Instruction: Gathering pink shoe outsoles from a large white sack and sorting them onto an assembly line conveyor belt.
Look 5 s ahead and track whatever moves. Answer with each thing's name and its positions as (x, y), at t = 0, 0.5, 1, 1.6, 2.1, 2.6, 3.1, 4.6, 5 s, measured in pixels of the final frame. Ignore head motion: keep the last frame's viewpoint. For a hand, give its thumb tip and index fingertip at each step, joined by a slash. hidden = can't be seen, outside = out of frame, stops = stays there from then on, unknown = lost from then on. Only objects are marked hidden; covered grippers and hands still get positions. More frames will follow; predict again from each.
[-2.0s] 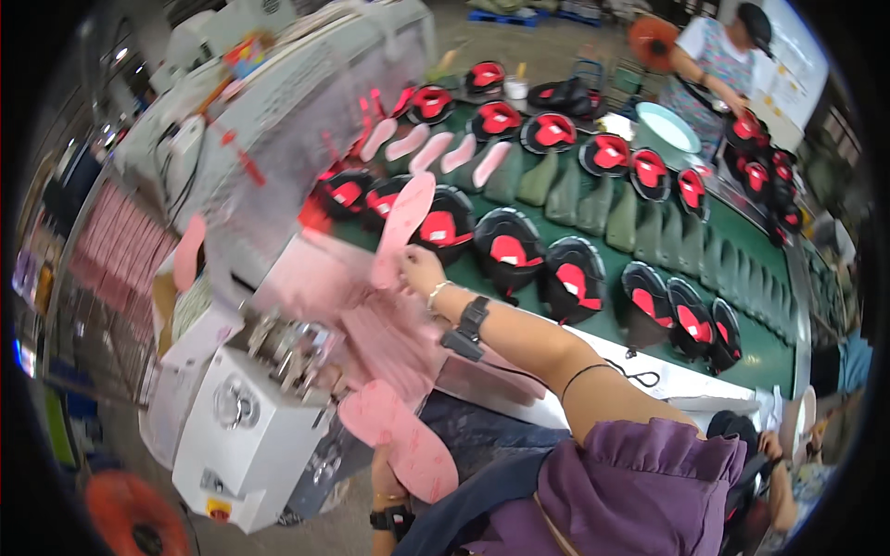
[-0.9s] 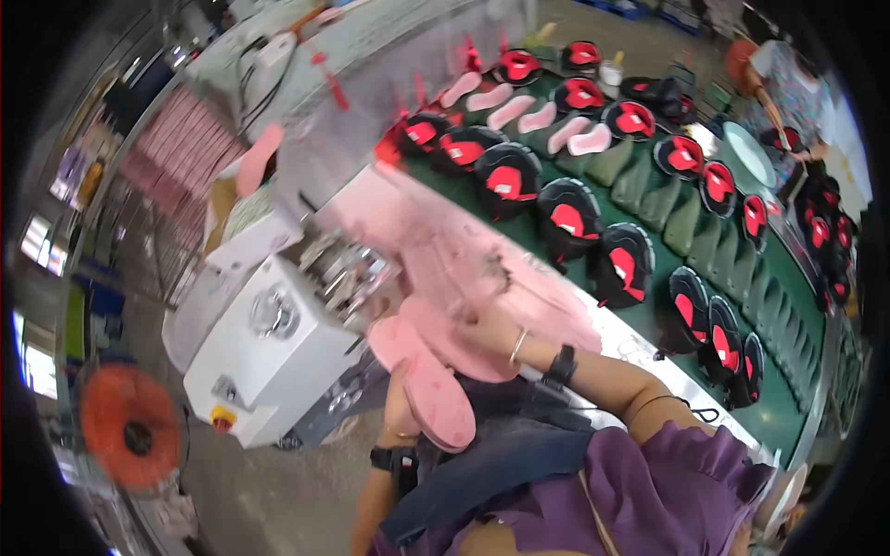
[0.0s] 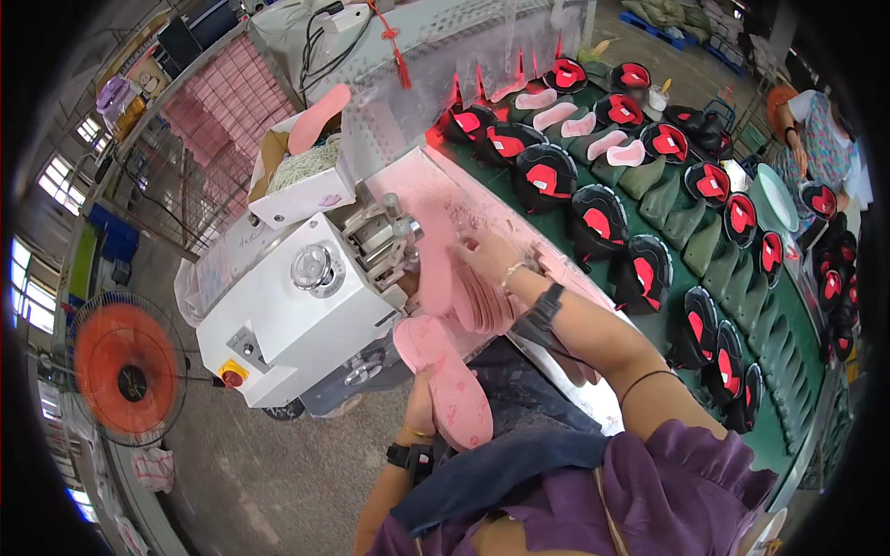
stack of pink insoles: (445, 382) (446, 380) (464, 367) (451, 387) (436, 395) (442, 400) (457, 391) (444, 410) (446, 412)
pink insole: (435, 261) (505, 169) (668, 183) (654, 165) stops
pink insole: hidden hidden hidden (477, 318) (435, 217) (436, 225) (619, 193) (668, 180) (668, 180)
pink insole: hidden hidden hidden hidden hidden hidden hidden (449, 232) (447, 265)
left hand: (431, 364)/(457, 360) (440, 371)/(455, 364) (455, 366)/(467, 359) (446, 370)/(463, 361) (418, 378)/(435, 369) (428, 386)/(445, 381) (445, 385)/(461, 371) (420, 384)/(463, 388) (425, 387)/(465, 392)
right hand: (458, 249)/(465, 248) (488, 204)/(487, 209) (646, 202)/(652, 194) (480, 313)/(480, 310) (470, 259)/(473, 246) (439, 239)/(449, 240) (611, 211)/(612, 218) (476, 273)/(478, 263) (465, 256)/(477, 249)

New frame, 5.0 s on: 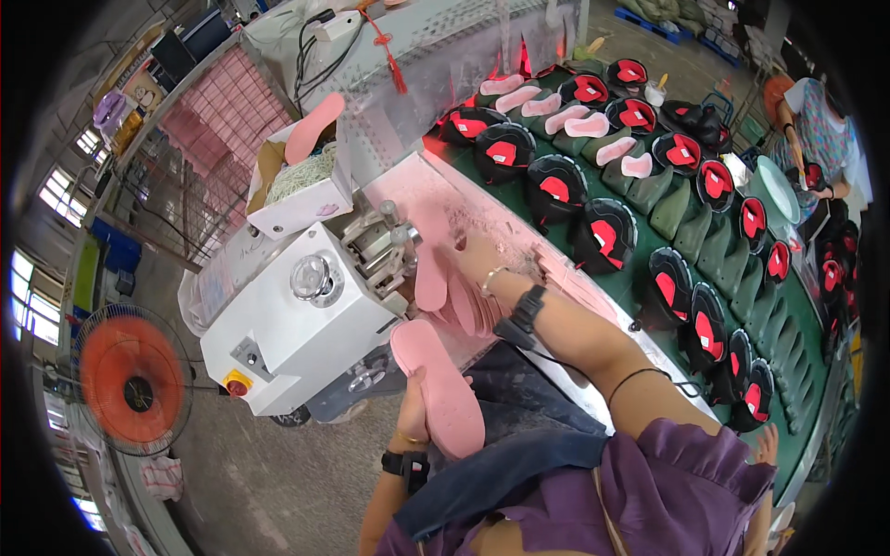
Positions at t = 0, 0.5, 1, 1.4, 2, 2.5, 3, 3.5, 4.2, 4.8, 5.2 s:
stack of pink insoles: (439, 388) (440, 387) (445, 380) (452, 391) (434, 401) (437, 404) (437, 396) (457, 384) (452, 405) (451, 408) (442, 412)
pink insole: (431, 259) (521, 181) (676, 190) (662, 177) stops
pink insole: hidden hidden hidden (462, 348) (441, 253) (441, 264) (533, 187) (686, 208) (676, 196) stops
pink insole: hidden hidden hidden hidden hidden hidden hidden hidden (489, 324) (466, 227) (440, 236)
left hand: (419, 367)/(456, 370) (421, 367)/(456, 371) (434, 365)/(455, 365) (440, 372)/(450, 370) (414, 380)/(451, 382) (425, 385)/(456, 385) (427, 387)/(441, 384) (450, 381)/(462, 373) (434, 379)/(466, 381) (438, 388)/(457, 385) (431, 405)/(442, 400)
right hand: (446, 249)/(458, 242) (484, 204)/(486, 209) (659, 216)/(665, 208) (474, 358)/(475, 350) (449, 263)/(457, 250) (452, 263)/(461, 258) (515, 214)/(511, 219) (676, 220)/(681, 209) (485, 321)/(487, 306) (495, 261)/(502, 249) (446, 249)/(458, 246)

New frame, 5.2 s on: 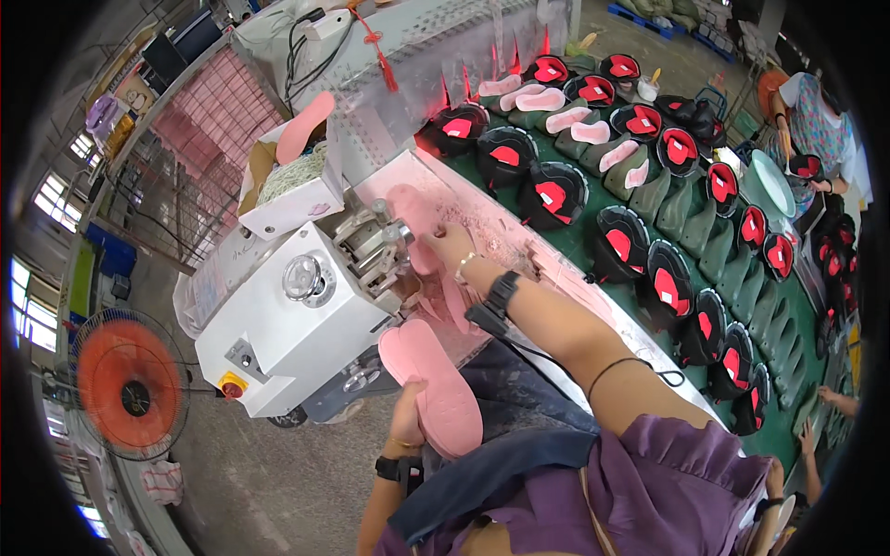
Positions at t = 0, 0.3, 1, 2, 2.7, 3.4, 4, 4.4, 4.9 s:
stack of pink insoles: (432, 386) (432, 383) (447, 376) (438, 396) (430, 399) (456, 381) (440, 392) (440, 409) (443, 410)
pink insole: (416, 227) (475, 174) (668, 180) stops
pink insole: hidden hidden hidden (418, 224) (462, 187) (699, 206) (688, 191) stops
pink insole: hidden hidden hidden hidden hidden hidden (479, 349) (440, 275) (443, 267)
left hand: (421, 381)/(432, 375) (426, 381)/(435, 377) (440, 377)/(449, 369) (415, 372)/(452, 377) (414, 379)/(441, 377) (450, 378)/(460, 374) (421, 363)/(453, 359) (415, 386)/(451, 387) (428, 388)/(457, 387)
right hand: (422, 238)/(433, 234) (462, 209)/(462, 211) (629, 209)/(636, 196) (456, 263)/(463, 252) (436, 215)/(441, 224) (681, 226)/(689, 215) (484, 346)/(483, 336) (450, 266)/(461, 254) (466, 254)/(475, 249)

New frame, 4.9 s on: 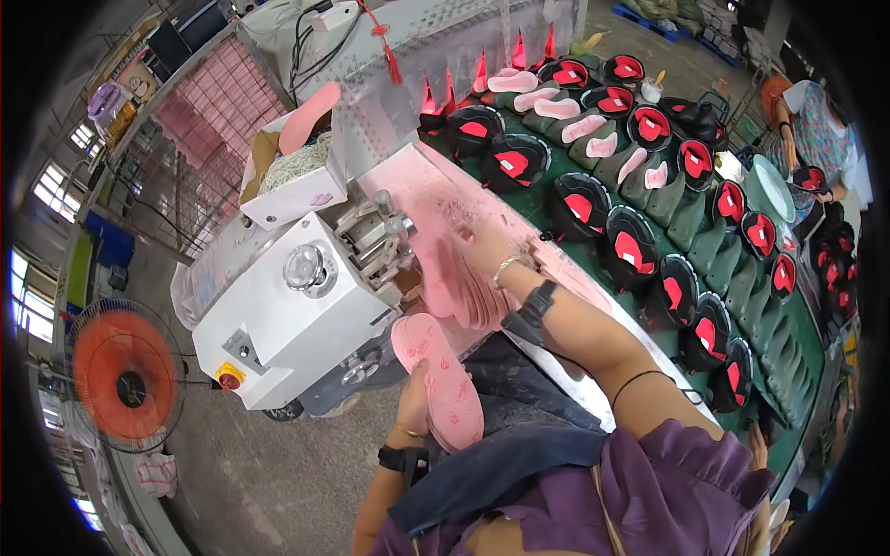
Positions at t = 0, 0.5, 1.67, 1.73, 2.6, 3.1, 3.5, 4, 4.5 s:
stack of pink insoles: (438, 381) (431, 380) (441, 382) (440, 389) (438, 395) (438, 393) (456, 380) (443, 380) (448, 402)
pink insole: (432, 247) (477, 160) (684, 190) stops
pink insole: hidden hidden (479, 332) (474, 321) (436, 248) (541, 187) (716, 233) (697, 209) (697, 209)
pink insole: hidden hidden hidden hidden hidden hidden hidden (478, 360) (455, 277)
left hand: (424, 361)/(450, 359) (417, 363)/(431, 358) (438, 372)/(453, 368) (432, 366)/(454, 367) (424, 376)/(452, 370) (426, 383)/(445, 382) (451, 374)/(464, 366) (455, 368)/(459, 355) (425, 377)/(463, 386)
right hand: (453, 236)/(461, 232) (455, 197)/(459, 202) (472, 327)/(474, 322) (469, 307)/(469, 299) (451, 248)/(464, 242) (519, 209)/(515, 216) (694, 249)/(700, 245) (478, 353)/(479, 344) (456, 264)/(461, 246)

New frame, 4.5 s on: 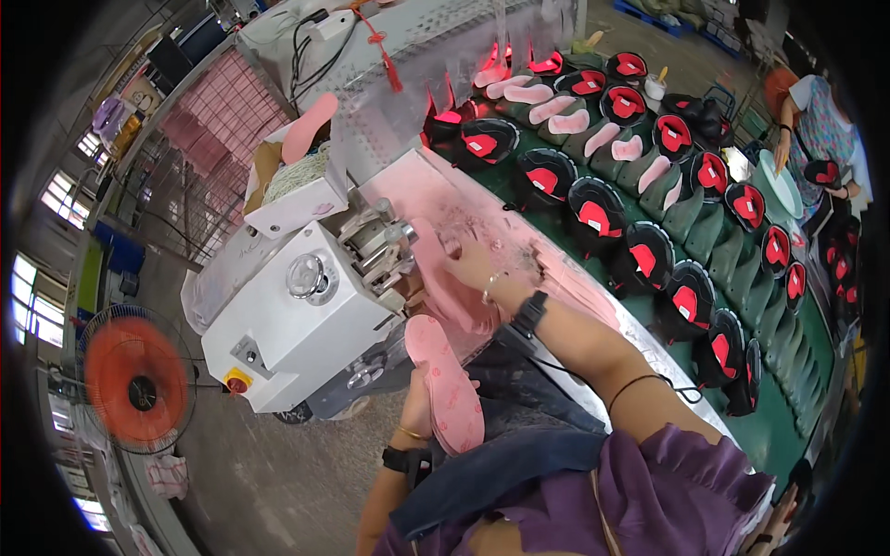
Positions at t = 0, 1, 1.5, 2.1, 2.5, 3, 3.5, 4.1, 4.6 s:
stack of pink insoles: (445, 382) (433, 392) (449, 383) (452, 370) (436, 399) (443, 398) (448, 399) (440, 403) (460, 395)
pink insole: (442, 271) (451, 192) (703, 223) (693, 205) stops
pink insole: hidden hidden hidden hidden (458, 308) (454, 301) (476, 220) (490, 193) (713, 232)
left hand: (422, 361)/(458, 368) (417, 372)/(441, 370) (438, 371)/(454, 364) (451, 371)/(461, 361) (417, 372)/(447, 377) (426, 378)/(450, 375) (430, 380)/(451, 374) (428, 391)/(441, 383) (449, 387)/(464, 374)
right hand: (444, 260)/(448, 244) (425, 229)/(431, 229) (688, 238)/(693, 238) (525, 310)/(525, 307) (457, 289)/(461, 282) (441, 266)/(454, 255) (480, 242)/(492, 233) (458, 219)/(460, 228) (694, 254)/(699, 250)

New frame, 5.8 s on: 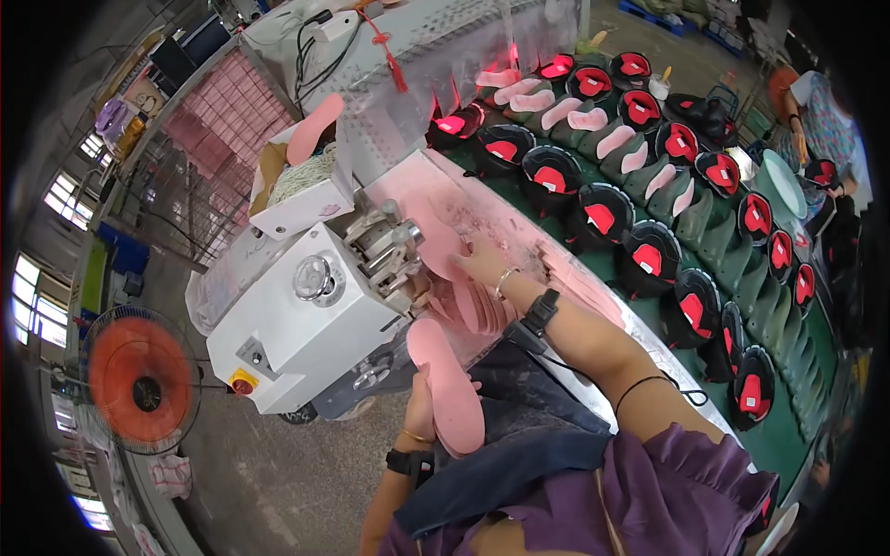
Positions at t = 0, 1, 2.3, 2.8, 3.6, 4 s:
stack of pink insoles: (446, 385) (451, 382) (448, 401) (454, 394) (452, 391) (474, 384)
pink insole: (437, 238) (555, 183) (710, 216) stops
pink insole: hidden hidden (457, 291) (457, 241) (618, 203) (740, 257)
left hand: (426, 365)/(462, 370) (438, 364)/(466, 375) (432, 377)/(464, 386) (439, 378)/(458, 375) (445, 383)/(463, 380) (465, 375)/(482, 375)
right hand: (452, 257)/(459, 242) (555, 209)/(552, 211) (452, 276)/(464, 259) (489, 245)/(495, 238) (611, 228)/(609, 229) (726, 273)/(730, 267)

